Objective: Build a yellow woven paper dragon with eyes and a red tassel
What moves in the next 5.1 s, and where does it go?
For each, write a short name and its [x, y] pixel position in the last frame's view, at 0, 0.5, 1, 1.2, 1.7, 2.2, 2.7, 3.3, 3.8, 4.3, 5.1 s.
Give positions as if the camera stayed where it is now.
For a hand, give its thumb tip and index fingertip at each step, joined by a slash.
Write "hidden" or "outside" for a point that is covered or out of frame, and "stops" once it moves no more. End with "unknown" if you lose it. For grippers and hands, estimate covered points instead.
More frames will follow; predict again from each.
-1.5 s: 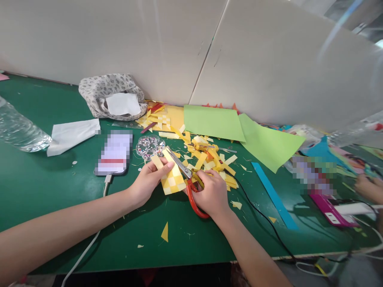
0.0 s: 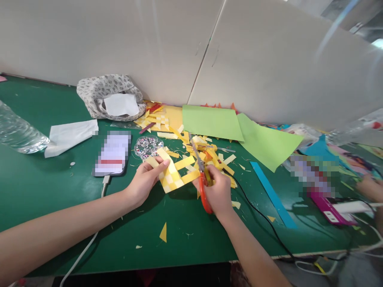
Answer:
red and yellow handled scissors: [202, 171] [202, 172] [194, 173] [195, 172] [195, 173] [192, 176] [191, 176] [192, 177] stops
yellow checkered woven paper piece: [171, 175] [179, 169] [179, 170] [178, 168] [179, 168] [178, 161] [177, 160] [178, 170] [179, 172] [179, 175] [179, 176]
left hand: [170, 160]/[165, 164] [171, 163]/[171, 160] [174, 169]/[174, 161] [177, 178]/[172, 165] [178, 173]/[175, 172] [167, 162]/[165, 163] [168, 162]/[166, 162] [172, 166]/[169, 165] [172, 168]/[170, 169] stops
right hand: [195, 177]/[204, 181] [192, 174]/[203, 177] [186, 176]/[199, 180] [187, 176]/[199, 179] [186, 176]/[199, 179] [184, 181]/[197, 175] [184, 180]/[195, 175] [185, 183]/[195, 176] [187, 182]/[196, 180] [189, 184]/[199, 185] [188, 185]/[197, 184]

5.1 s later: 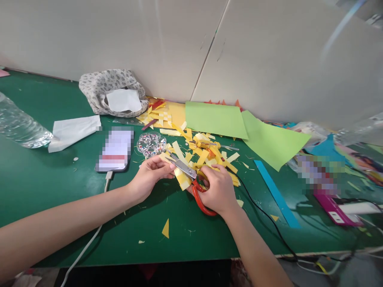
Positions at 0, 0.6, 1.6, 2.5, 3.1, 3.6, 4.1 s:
red and yellow handled scissors: [195, 177] [194, 178] [195, 175] [194, 176] [240, 167] [193, 173] [192, 174]
yellow checkered woven paper piece: [183, 173] [183, 176] [183, 175] [183, 175] [186, 164] [181, 166] [182, 170]
left hand: [176, 166]/[174, 165] [178, 168]/[175, 169] [176, 165]/[175, 164] [177, 166]/[176, 169] [172, 158]/[170, 160] [174, 162]/[169, 161] [177, 166]/[176, 166]
right hand: [191, 182]/[201, 182] [191, 183]/[200, 182] [189, 183]/[198, 176] [190, 184]/[202, 184] [219, 166]/[223, 162] [185, 178]/[197, 170] [182, 181]/[195, 172]

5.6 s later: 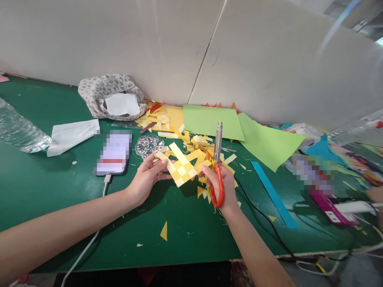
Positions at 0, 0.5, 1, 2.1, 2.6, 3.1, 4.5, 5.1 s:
red and yellow handled scissors: [217, 165] [216, 165] [218, 165] [221, 164] [216, 164] [229, 162] [227, 163] [217, 174]
yellow checkered woven paper piece: [181, 170] [182, 171] [184, 172] [183, 182] [180, 184] [167, 168] [184, 177] [183, 172]
left hand: [169, 160]/[167, 160] [176, 169]/[171, 160] [174, 171]/[176, 176] [184, 182]/[178, 175] [184, 185]/[178, 178] [167, 158]/[167, 162] [177, 168]/[173, 167] [171, 162]/[167, 163]
right hand: [200, 166]/[206, 171] [196, 170]/[206, 170] [203, 164]/[205, 170] [199, 171]/[208, 170] [193, 171]/[205, 170] [209, 159]/[216, 166] [204, 165]/[216, 166] [202, 172]/[216, 169]

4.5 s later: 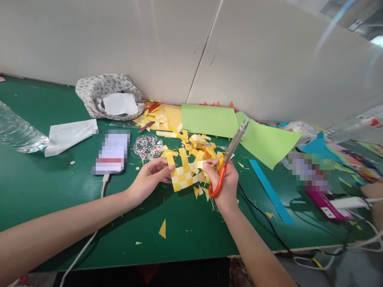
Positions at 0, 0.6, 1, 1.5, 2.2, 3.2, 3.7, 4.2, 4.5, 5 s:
red and yellow handled scissors: [224, 161] [214, 172] [197, 171] [188, 174] [188, 176] [191, 169] [185, 174] [186, 174] stops
yellow checkered woven paper piece: [182, 175] [181, 170] [180, 169] [177, 173] [176, 177] [170, 185] [168, 180] stops
left hand: [175, 166]/[171, 165] [169, 161]/[165, 161] [170, 162]/[167, 161] [171, 163]/[172, 164] [171, 163]/[171, 164] [176, 173]/[169, 162] [169, 165]/[163, 160] [170, 167]/[160, 159] [171, 167]/[160, 161] [170, 165]/[162, 161]
right hand: [202, 163]/[214, 164] [200, 170]/[213, 167] [188, 175]/[199, 171] [178, 180]/[190, 170] [178, 183]/[195, 184] [182, 174]/[194, 166] [177, 182]/[189, 168] [177, 182]/[189, 169] [178, 182]/[189, 171] [177, 183]/[191, 181]

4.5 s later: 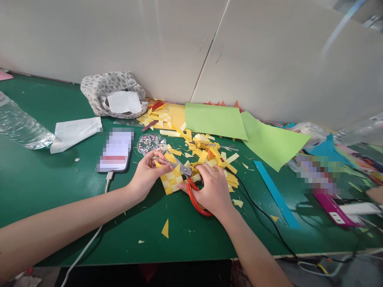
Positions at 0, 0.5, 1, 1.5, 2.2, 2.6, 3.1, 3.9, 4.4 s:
red and yellow handled scissors: [190, 175] [191, 176] [192, 175] [192, 176] [205, 166] [207, 164] [199, 168] [210, 169] [209, 172]
yellow checkered woven paper piece: [172, 179] [171, 177] [171, 177] [171, 178] [170, 177] [170, 176] [177, 187] [181, 196] [178, 192]
left hand: [174, 166]/[163, 160] [174, 164]/[166, 161] [174, 163]/[172, 163] [175, 164]/[171, 164] [174, 163]/[169, 159] [176, 169]/[171, 160] [177, 186]/[183, 198] [180, 208]/[196, 193] [182, 174]/[180, 180]
right hand: [182, 182]/[192, 171] [181, 183]/[195, 181] [181, 182]/[196, 183] [181, 181]/[196, 183] [193, 171]/[207, 178] [195, 169]/[206, 176] [187, 174]/[198, 172] [189, 176]/[199, 171] [189, 178]/[197, 172]

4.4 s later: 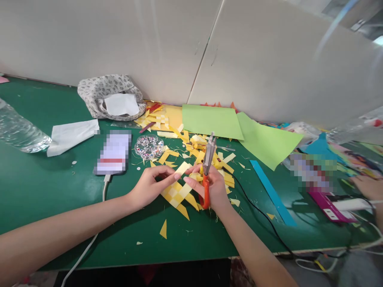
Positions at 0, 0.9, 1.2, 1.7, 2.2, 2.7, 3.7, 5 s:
red and yellow handled scissors: [206, 172] [187, 174] [187, 174] [187, 175] [189, 175] [187, 175] [188, 175] [195, 170]
yellow checkered woven paper piece: [176, 192] [175, 175] [175, 176] [175, 176] [175, 179] [174, 179] [174, 178] [168, 171]
left hand: [179, 174]/[177, 181] [170, 161]/[167, 164] [169, 161]/[167, 164] [169, 160]/[168, 162] [173, 165]/[172, 166] [170, 164]/[170, 164] [171, 162]/[170, 165] [164, 156]/[158, 158]
right hand: [186, 178]/[194, 173] [177, 182]/[190, 173] [177, 183]/[189, 174] [178, 182]/[194, 185] [179, 180]/[193, 182] [177, 182]/[190, 173] [178, 181]/[194, 184] [185, 173]/[197, 170]

